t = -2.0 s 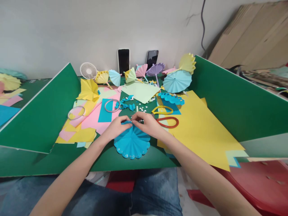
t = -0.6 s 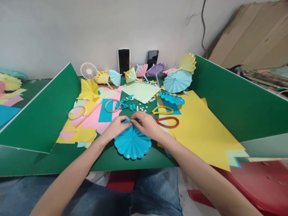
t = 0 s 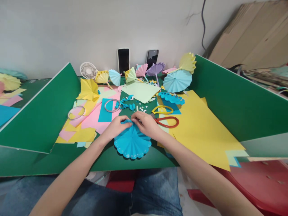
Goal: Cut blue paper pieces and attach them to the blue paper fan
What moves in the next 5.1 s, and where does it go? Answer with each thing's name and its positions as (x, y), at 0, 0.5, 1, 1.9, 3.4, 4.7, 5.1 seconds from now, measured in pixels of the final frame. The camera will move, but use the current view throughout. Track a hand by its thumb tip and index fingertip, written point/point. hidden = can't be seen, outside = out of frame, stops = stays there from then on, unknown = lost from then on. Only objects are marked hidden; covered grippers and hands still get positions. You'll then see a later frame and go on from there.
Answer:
right hand: (133, 119)/(132, 122) (135, 116)/(135, 119) (142, 113)/(138, 115) (133, 119)/(132, 120) (139, 113)/(138, 116) (143, 114)/(140, 116) (141, 111)/(139, 114)

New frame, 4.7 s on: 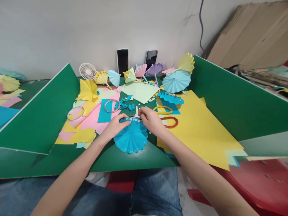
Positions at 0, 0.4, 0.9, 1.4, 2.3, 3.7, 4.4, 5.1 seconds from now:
right hand: (143, 115)/(139, 117) (140, 111)/(139, 115) (132, 118)/(130, 120) (132, 119)/(131, 122) (137, 114)/(136, 117) (133, 118)/(132, 120) stops

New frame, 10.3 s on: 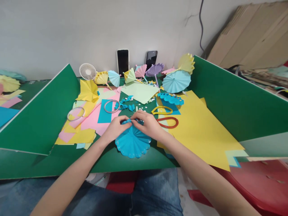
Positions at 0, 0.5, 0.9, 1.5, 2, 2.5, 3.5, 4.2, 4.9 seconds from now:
left hand: (131, 123)/(131, 124) (131, 123)/(131, 125) (131, 123)/(131, 124) (131, 123)/(130, 124) (132, 123)/(131, 122) (131, 120)/(131, 121) (132, 120)/(132, 121) (131, 122)/(128, 120) (130, 119)/(128, 118)
right hand: (133, 120)/(131, 122) (133, 120)/(131, 122) (133, 120)/(131, 123) (135, 117)/(134, 120) (139, 114)/(139, 116) (133, 118)/(131, 119) (134, 116)/(134, 118) (143, 110)/(142, 114) (142, 112)/(140, 113)

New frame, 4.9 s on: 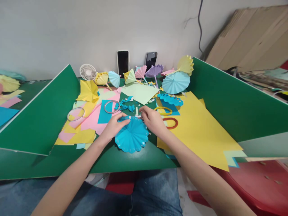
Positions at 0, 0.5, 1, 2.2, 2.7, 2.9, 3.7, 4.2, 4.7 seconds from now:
right hand: (142, 112)/(139, 114) (136, 117)/(132, 117) (136, 119)/(130, 119) (133, 119)/(131, 121) (133, 119)/(132, 120) stops

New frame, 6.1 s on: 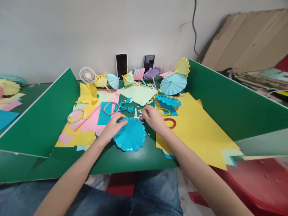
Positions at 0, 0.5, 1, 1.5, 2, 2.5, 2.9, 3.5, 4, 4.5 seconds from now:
blue pleated paper fan with scalloped edge: (130, 134) (129, 129) (129, 128) (130, 126) (130, 128) (129, 126) (124, 122) (128, 120) stops
layered blue pleated paper fan: (168, 101) (168, 101) (168, 101) (168, 101) (167, 100) (164, 101) (140, 128) (135, 139) (135, 137) (133, 133)
left hand: (128, 121)/(127, 121) (124, 116)/(122, 115) (123, 115)/(121, 114) (123, 114)/(120, 114) (124, 119)/(122, 114) (122, 116)/(121, 114) (119, 113)/(118, 110) (126, 116)/(124, 116) (126, 118)/(125, 114) (127, 118)/(128, 116)
right hand: (144, 112)/(144, 115) (142, 112)/(141, 114) (140, 110)/(139, 112) (140, 108)/(137, 114) (162, 103)/(161, 100) (178, 90)/(173, 93) (144, 112)/(142, 111) (135, 121)/(136, 121) (134, 120)/(132, 120) (134, 119)/(136, 120)

